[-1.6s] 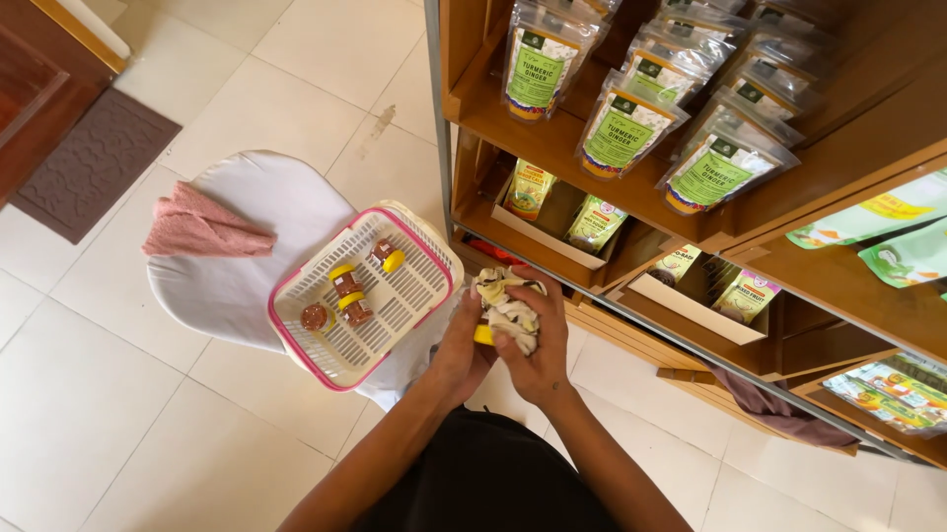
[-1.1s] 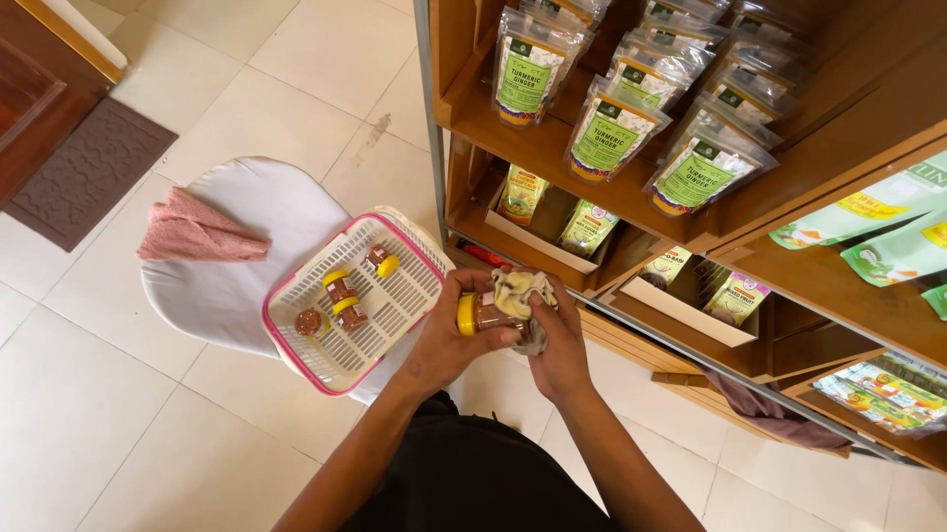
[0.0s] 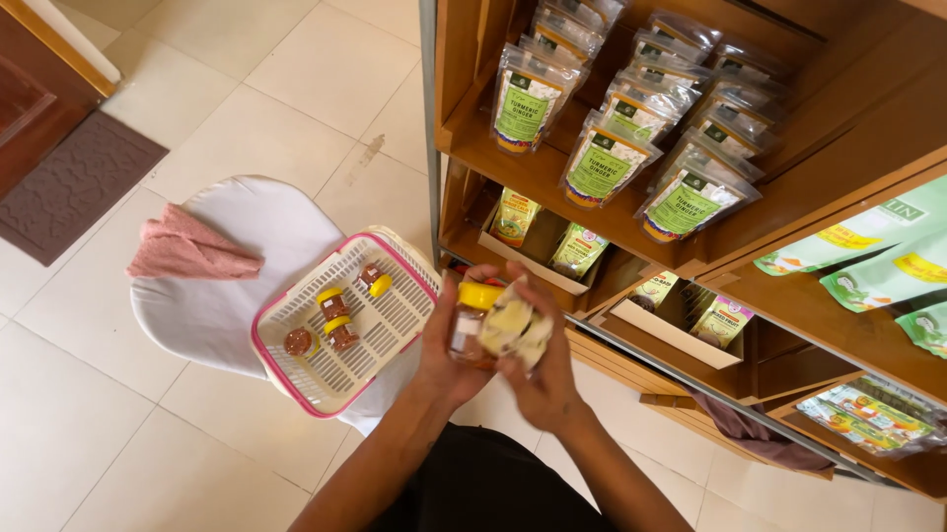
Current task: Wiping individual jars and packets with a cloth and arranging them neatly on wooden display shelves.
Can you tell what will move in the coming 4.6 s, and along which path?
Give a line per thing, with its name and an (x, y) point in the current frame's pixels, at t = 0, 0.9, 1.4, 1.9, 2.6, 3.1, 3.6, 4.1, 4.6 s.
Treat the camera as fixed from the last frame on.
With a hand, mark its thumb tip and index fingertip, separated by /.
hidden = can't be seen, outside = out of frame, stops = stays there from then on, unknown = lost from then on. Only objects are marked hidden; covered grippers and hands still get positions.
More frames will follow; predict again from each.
cream patterned cloth: (516, 327) (489, 298) (522, 340) (607, 267) (564, 162) outside outside outside outside
yellow-lidded chili flakes jar: (473, 322) (480, 325) (505, 305) (535, 242) (497, 102) outside outside outside hidden
left hand: (444, 280)/(489, 274) (461, 289)/(502, 282) (477, 294)/(498, 276) (528, 275)/(530, 182) outside/(534, 6) outside unknown
right hand: (515, 339)/(523, 279) (478, 329)/(476, 293) (534, 315)/(535, 291) (571, 291)/(603, 236) (517, 190)/(585, 57) outside unknown

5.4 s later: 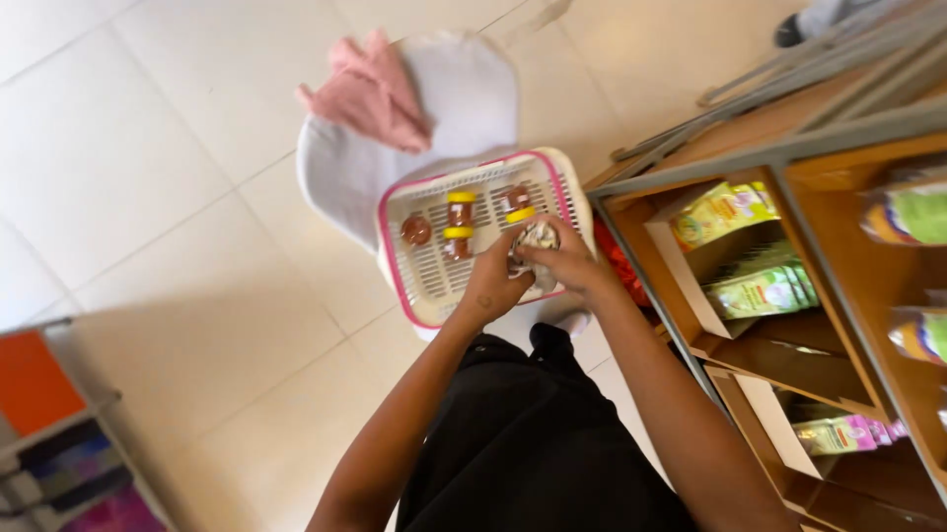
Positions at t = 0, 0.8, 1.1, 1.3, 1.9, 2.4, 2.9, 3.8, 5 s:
cream patterned cloth: (536, 245) (546, 324) (562, 330) (579, 319) (708, 332) (728, 350) (745, 352) (856, 387) (831, 384)
yellow-lidded chili flakes jar: (416, 231) (416, 223) (431, 227) (479, 241) (639, 327) (660, 345) (670, 341) (731, 355) (750, 380)
left hand: (529, 274)/(523, 226) (426, 244)/(431, 210) (442, 242)/(430, 209) (482, 244)/(468, 233) (660, 316)/(681, 312) (690, 341)/(685, 329) (702, 323)/(713, 346) (785, 341)/(789, 349) (819, 337)/(823, 358)
right hand: (521, 248)/(523, 224) (537, 333)/(548, 316) (552, 341)/(564, 320) (571, 327)/(582, 308) (699, 323)/(727, 303) (736, 334)/(730, 327) (757, 339)/(744, 324) (857, 390)/(888, 370) (840, 390)/(839, 362)

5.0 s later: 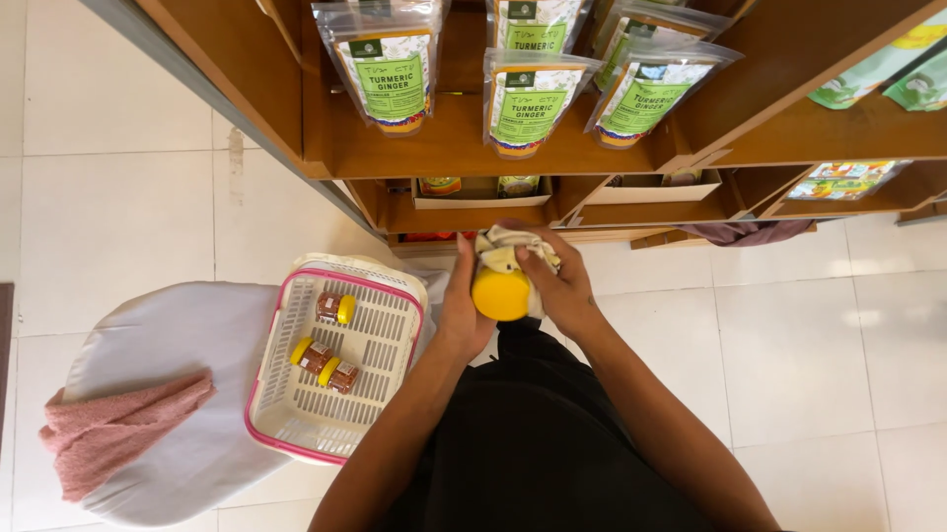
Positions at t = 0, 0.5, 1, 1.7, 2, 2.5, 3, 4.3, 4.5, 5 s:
cream patterned cloth: (515, 251) (502, 267) (615, 153) (656, 138) (768, 115) outside hidden hidden hidden (351, 287)
yellow-lidded chili flakes jar: (502, 291) (476, 281) (491, 168) (559, 33) (631, 14) outside hidden hidden hidden hidden
left hand: (463, 244)/(502, 232) (430, 231)/(482, 226) (522, 221)/(470, 139) (621, 195)/outside unknown
right hand: (519, 251)/(504, 231) (483, 321)/(500, 244) (608, 145)/(629, 104) (583, 156)/outside (654, 153)/outside unknown

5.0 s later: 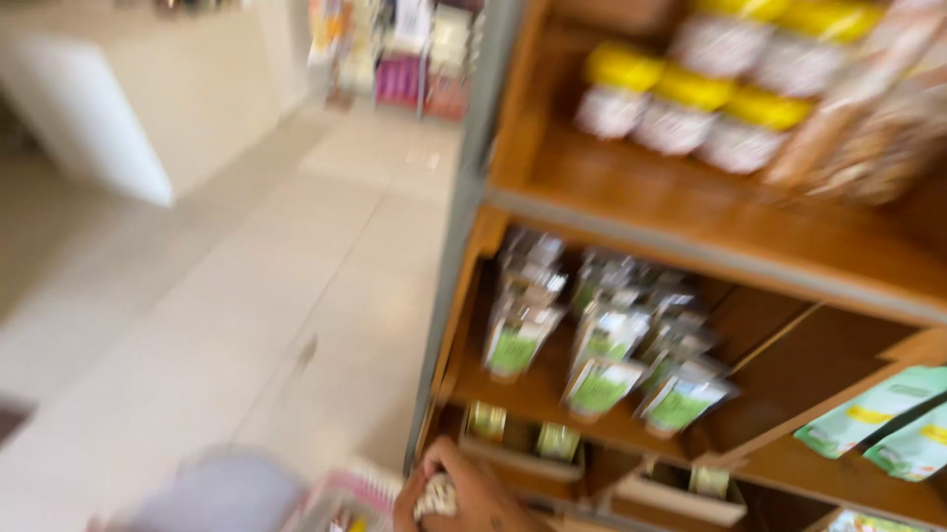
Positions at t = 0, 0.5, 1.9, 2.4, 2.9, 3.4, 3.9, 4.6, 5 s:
cream patterned cloth: (436, 498) outside outside (527, 477) (542, 452) (543, 469) (565, 468) (572, 465) (578, 443)
yellow-lidded chili flakes jar: outside outside outside outside (522, 488) (522, 508) (533, 496) (544, 494) (550, 487)
left hand: outside/(436, 498) outside outside/(430, 531) (502, 527)/(509, 490) (529, 520)/(514, 460) (488, 458)/(521, 464) (502, 457)/(518, 446) (520, 470)/(520, 454) (511, 467)/(527, 456)
right hand: (431, 512)/(432, 471) outside outside/(434, 528) (524, 473)/(524, 456) (545, 449)/(527, 425) (541, 469)/(520, 437) (559, 465)/(550, 426) (563, 474)/(568, 428) (584, 450)/(567, 417)

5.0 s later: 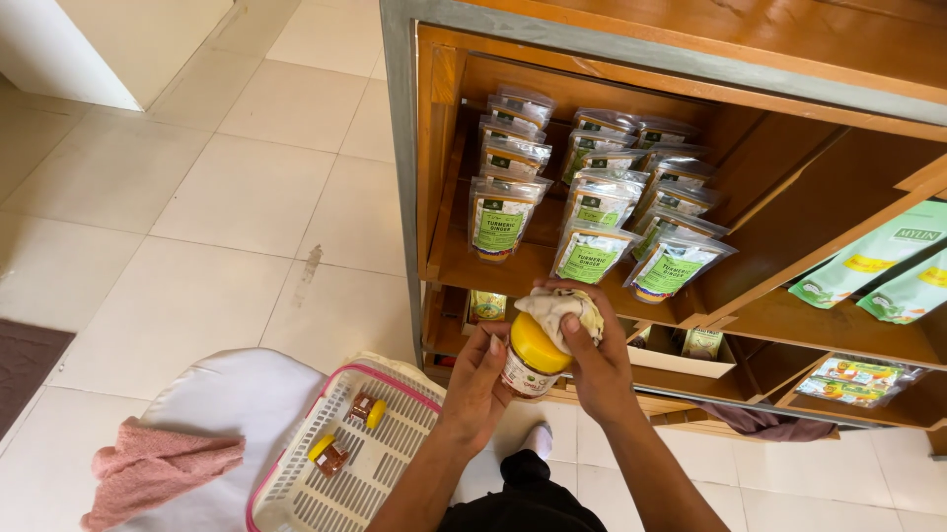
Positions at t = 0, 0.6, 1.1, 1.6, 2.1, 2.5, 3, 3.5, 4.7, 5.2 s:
cream patterned cloth: (562, 313) (565, 311) (558, 330) (554, 343) (556, 362) (559, 333) (565, 331) (532, 337) (376, 479) hidden
yellow-lidded chili flakes jar: (536, 356) (536, 355) (530, 375) (519, 361) (530, 385) (533, 379) (537, 368) (496, 337) (341, 472) (308, 502)
left hand: (496, 341)/(514, 331) (502, 345)/(514, 336) (488, 331)/(522, 329) (483, 328)/(512, 325) (489, 333)/(518, 344) (498, 337)/(526, 341) (500, 350)/(528, 331) (465, 334)/(505, 316) (379, 481)/(327, 480) (420, 458)/(390, 431)
right hand: (567, 318)/(552, 290) (558, 326)/(558, 289) (566, 330)/(539, 307) (541, 349)/(548, 304) (554, 363)/(536, 359) (559, 324)/(548, 308) (546, 331)/(546, 313) (514, 355)/(517, 308) (398, 421)/(394, 395) unknown

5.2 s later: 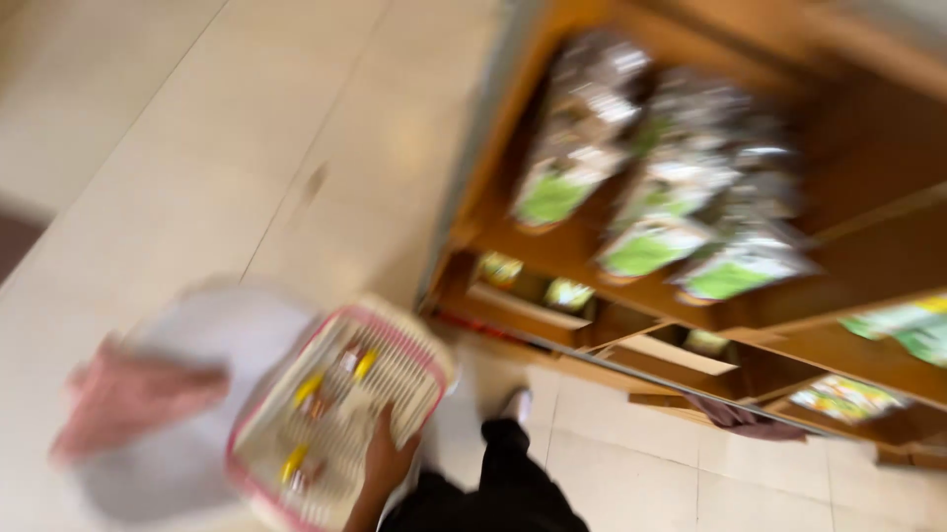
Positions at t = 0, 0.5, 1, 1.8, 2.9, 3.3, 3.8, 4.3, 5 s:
cream patterned cloth: hidden hidden hidden hidden (378, 425) (378, 425) (376, 447) (457, 346) (597, 313)
yellow-lidded chili flakes jar: (302, 470) (302, 470) (302, 470) (302, 470) (302, 470) (293, 461) (315, 446) (434, 357) (558, 329)
left hand: (420, 430)/(392, 398) outside outside outside (394, 459)/(379, 441) (326, 476)/(303, 453) (344, 455)/(299, 445) (435, 333)/(437, 322) (529, 323)/(541, 283)

